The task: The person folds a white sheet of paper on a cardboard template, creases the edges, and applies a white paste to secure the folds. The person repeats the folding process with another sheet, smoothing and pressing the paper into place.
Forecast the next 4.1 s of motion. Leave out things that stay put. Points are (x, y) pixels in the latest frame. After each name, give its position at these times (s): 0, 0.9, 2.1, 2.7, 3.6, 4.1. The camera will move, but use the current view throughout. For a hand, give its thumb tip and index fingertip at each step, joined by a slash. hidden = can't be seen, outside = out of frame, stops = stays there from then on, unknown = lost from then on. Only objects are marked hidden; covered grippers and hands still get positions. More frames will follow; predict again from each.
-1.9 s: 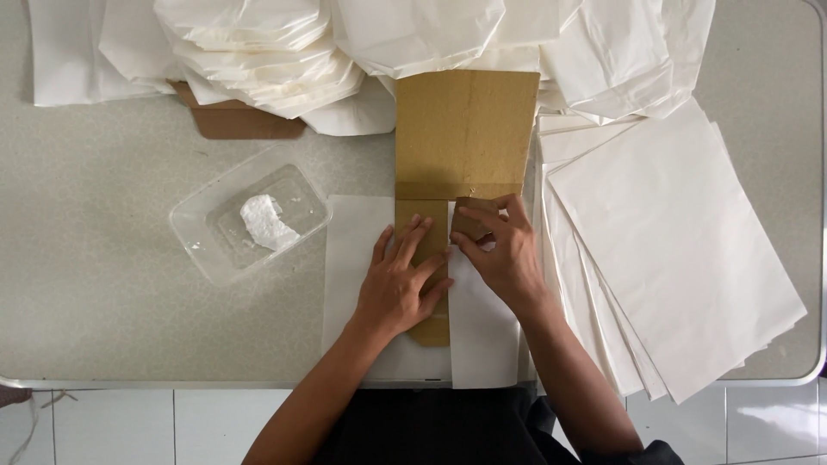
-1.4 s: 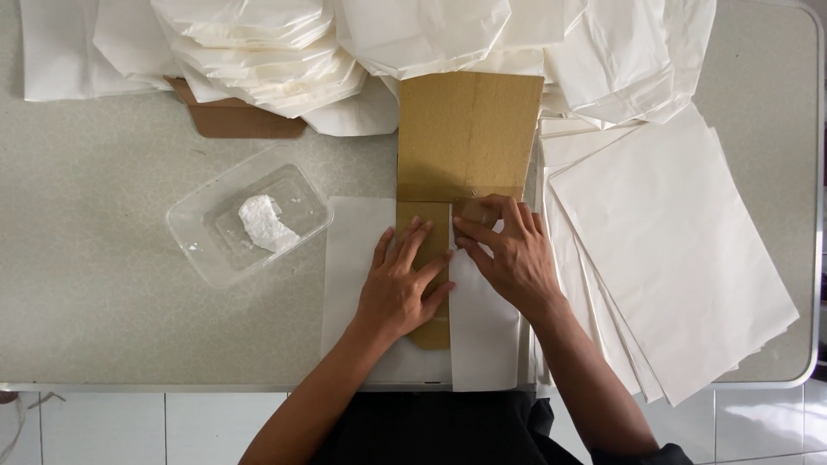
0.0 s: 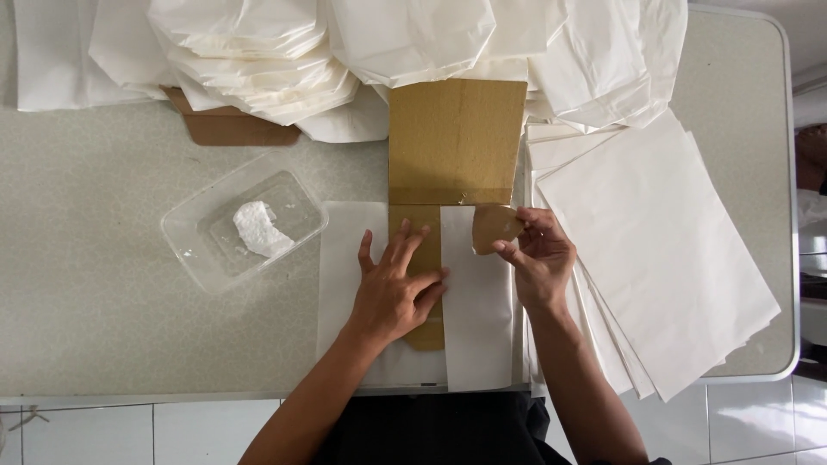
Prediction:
small brown cardboard spreader: (494, 229) (462, 210) (465, 212) (467, 250) (475, 221) (462, 235)
left hand: (446, 285)/(441, 280) (447, 294)/(439, 291) (448, 293)/(431, 297) (446, 301)/(434, 308) stops
right hand: (495, 242)/(520, 211) (454, 223)/(443, 214) (450, 219)/(453, 204) (448, 270)/(449, 255) (456, 242)/(461, 226) (441, 258)/(449, 241)

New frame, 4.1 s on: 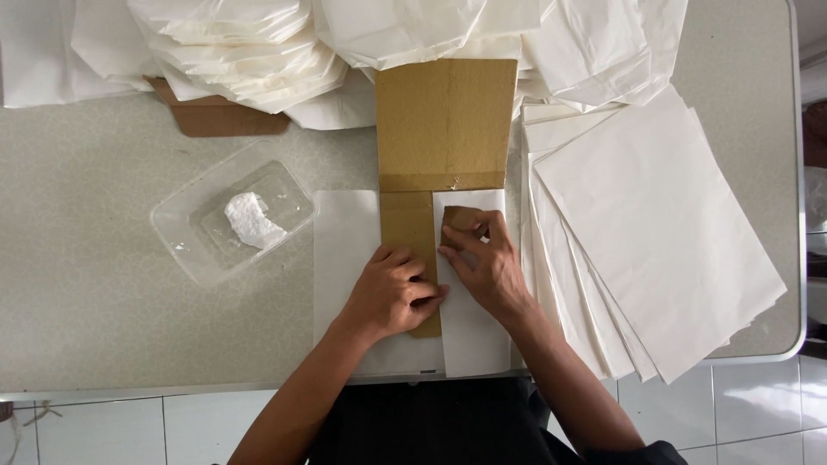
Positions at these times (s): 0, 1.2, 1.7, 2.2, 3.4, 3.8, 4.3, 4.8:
small brown cardboard spreader: (460, 223) (258, 220) (403, 190) (481, 229) (476, 244) (478, 308) (471, 247) (457, 330)
tan cardboard template: (441, 180) (450, 191) (443, 185) (459, 183) stops
clear plastic paste container: (233, 213) (250, 236) (281, 231) stops
left hand: (444, 294)/(430, 299) (437, 293)/(421, 302) (431, 278)/(434, 282) (434, 223)/(444, 210) (446, 218)/(429, 200) (445, 216)/(430, 201) (438, 207)/(429, 196) (449, 219)/(436, 197)
right hand: (440, 248)/(447, 230) (269, 207)/(255, 219) (423, 198)/(406, 194) (496, 243)/(475, 242) (481, 265)/(460, 265) (477, 329)/(466, 334) (482, 267)/(460, 266) (463, 341)/(451, 357)

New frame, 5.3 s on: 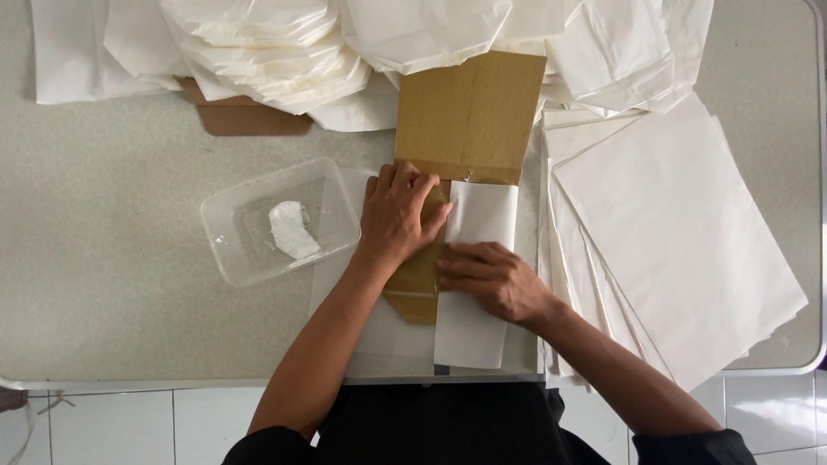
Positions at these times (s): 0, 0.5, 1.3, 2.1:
small brown cardboard spreader: (452, 261) (435, 332) (262, 221) (474, 244)
folded white paper sheet: (450, 294) (455, 269) (456, 306) (461, 278)
left hand: (444, 208)/(433, 187) (450, 202)/(431, 187) (456, 207)/(425, 185) (453, 217)/(453, 184)
right hand: (460, 277)/(442, 283) (428, 343)/(430, 354) (273, 210)/(252, 214) (480, 253)/(474, 261)

